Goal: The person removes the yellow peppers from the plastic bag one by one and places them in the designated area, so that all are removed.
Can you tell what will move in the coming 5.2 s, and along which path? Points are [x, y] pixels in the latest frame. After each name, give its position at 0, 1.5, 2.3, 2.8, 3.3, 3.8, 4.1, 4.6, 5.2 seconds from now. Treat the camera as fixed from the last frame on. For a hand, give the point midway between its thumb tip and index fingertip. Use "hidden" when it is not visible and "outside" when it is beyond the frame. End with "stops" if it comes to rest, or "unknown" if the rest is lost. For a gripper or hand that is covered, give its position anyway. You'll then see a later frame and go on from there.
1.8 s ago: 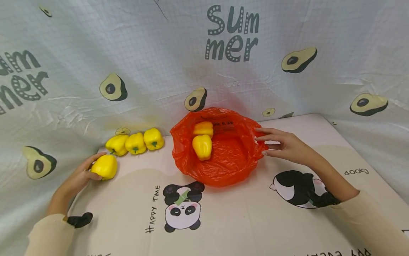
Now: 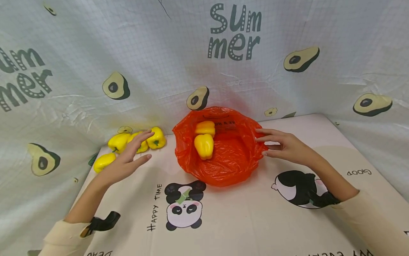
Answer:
left hand: [151, 145] [193, 119] [200, 116] [203, 121] [205, 125] [204, 132] [202, 135] [204, 139] [211, 144]

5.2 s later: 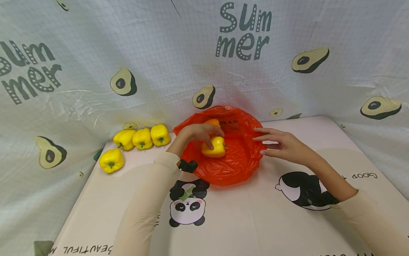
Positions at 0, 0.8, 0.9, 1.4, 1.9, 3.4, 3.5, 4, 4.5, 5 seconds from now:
yellow bell pepper: [214, 147] [223, 148] [223, 148] [223, 149] [218, 138] [208, 133] [206, 133] [203, 138] [197, 140] [185, 143]
left hand: [216, 143] [224, 141] [225, 142] [229, 146] [226, 136] [210, 127] [209, 127] [204, 130] [196, 133] [184, 136]

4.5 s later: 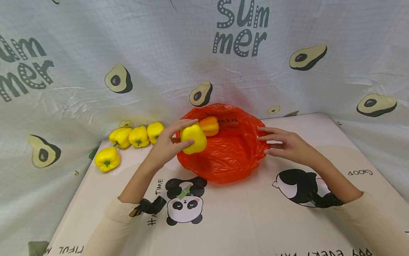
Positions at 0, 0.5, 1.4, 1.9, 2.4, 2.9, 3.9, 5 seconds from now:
yellow bell pepper: [194, 139] [182, 142] [162, 142] [157, 143] [152, 143] [148, 145] [145, 148] [139, 151]
left hand: [193, 131] [181, 134] [160, 135] [155, 136] [149, 137] [147, 139] [144, 142] [138, 144]

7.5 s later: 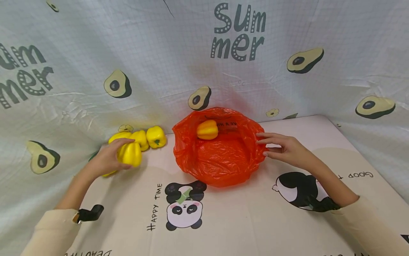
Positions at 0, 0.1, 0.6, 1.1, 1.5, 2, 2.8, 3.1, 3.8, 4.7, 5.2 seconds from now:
left hand: [131, 155] [131, 155] [132, 157] [133, 158] [134, 158] [135, 160] [134, 158] [143, 151] [167, 142] [189, 132] [206, 122]

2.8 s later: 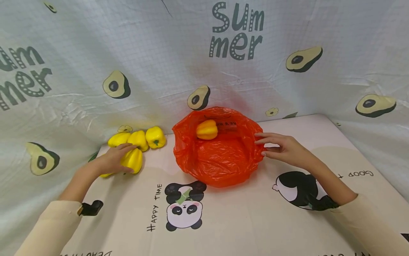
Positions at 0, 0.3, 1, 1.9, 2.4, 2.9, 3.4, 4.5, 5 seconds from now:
yellow bell pepper: [206, 129] [206, 129] [206, 129] [206, 129] [206, 129] [206, 129] [206, 129] [213, 137] [214, 137]
left hand: [133, 159] [143, 151] [166, 142] [188, 132] [205, 122] [213, 122] [214, 123] [215, 132] [216, 135]

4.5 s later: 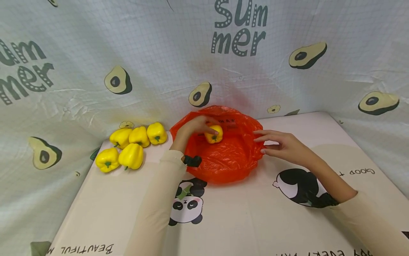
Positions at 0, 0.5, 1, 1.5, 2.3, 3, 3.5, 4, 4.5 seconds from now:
yellow bell pepper: [214, 134] [216, 135] [223, 137] [220, 138] [214, 135] [211, 135] [203, 132] [192, 129] [181, 127]
left hand: [216, 129] [217, 132] [224, 137] [222, 139] [216, 135] [212, 136] [204, 132] [195, 130] [183, 128]

